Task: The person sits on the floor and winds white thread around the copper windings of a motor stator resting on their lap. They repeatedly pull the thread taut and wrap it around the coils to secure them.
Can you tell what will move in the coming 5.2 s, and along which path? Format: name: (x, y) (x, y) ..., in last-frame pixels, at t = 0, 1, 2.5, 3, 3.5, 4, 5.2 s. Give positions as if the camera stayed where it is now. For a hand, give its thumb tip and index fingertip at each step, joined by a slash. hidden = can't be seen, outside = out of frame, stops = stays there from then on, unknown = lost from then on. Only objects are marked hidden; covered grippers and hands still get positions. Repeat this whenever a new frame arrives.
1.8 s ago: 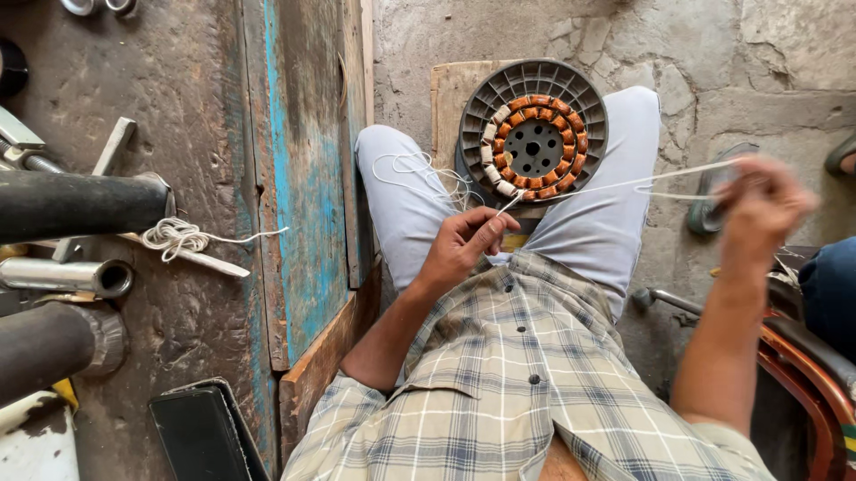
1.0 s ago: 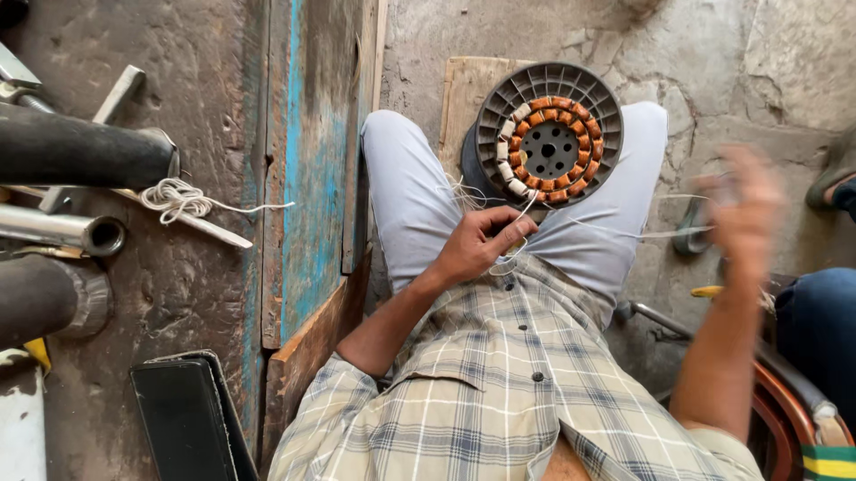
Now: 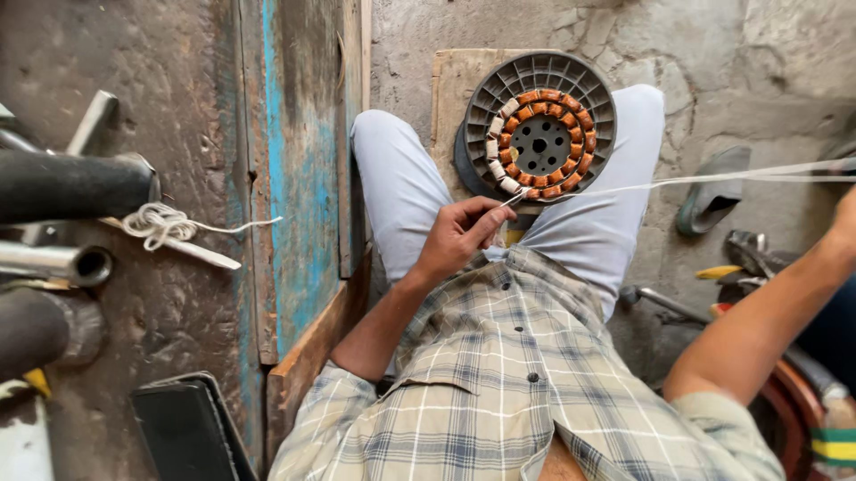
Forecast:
length of white thread: (655, 184) (605, 193) (574, 175) (580, 175) (576, 173) (577, 176) (573, 138)
left hand: (500, 215)/(513, 216) (493, 224)/(505, 222) (518, 208)/(523, 197) (518, 207)/(525, 205) (521, 210)/(513, 193) (522, 210)/(514, 190) (517, 202)/(519, 196)
right hand: (784, 146)/(795, 141) (713, 188)/(689, 192) (527, 221)/(537, 217) (528, 225)/(540, 223) (525, 222)/(534, 222) (530, 219)/(539, 219) (528, 183)/(539, 177)

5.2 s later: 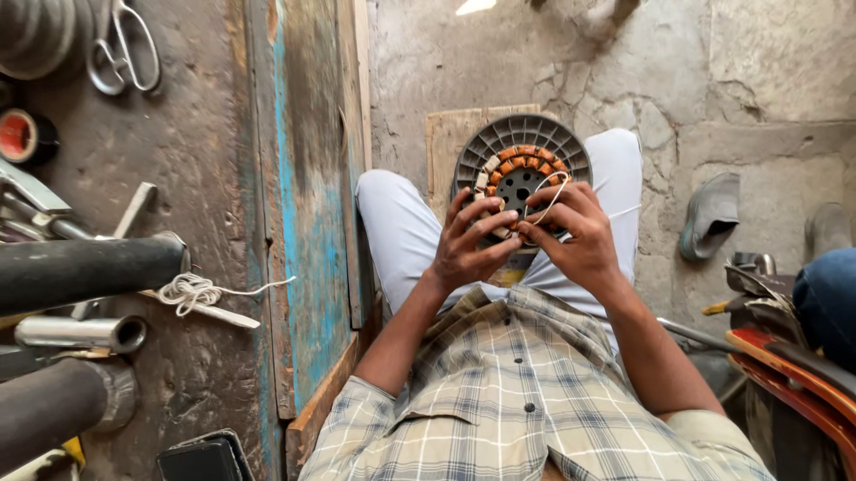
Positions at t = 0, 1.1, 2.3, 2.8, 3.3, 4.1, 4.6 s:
length of white thread: (559, 184) (553, 179) hidden (518, 274) (521, 251) stops
right hand: (522, 227)/(532, 221) (518, 219)/(526, 212) (578, 241)/(602, 190) (524, 319)/(524, 304) (544, 276)/(536, 295) (531, 283)/(527, 301) (527, 294)/(526, 307)

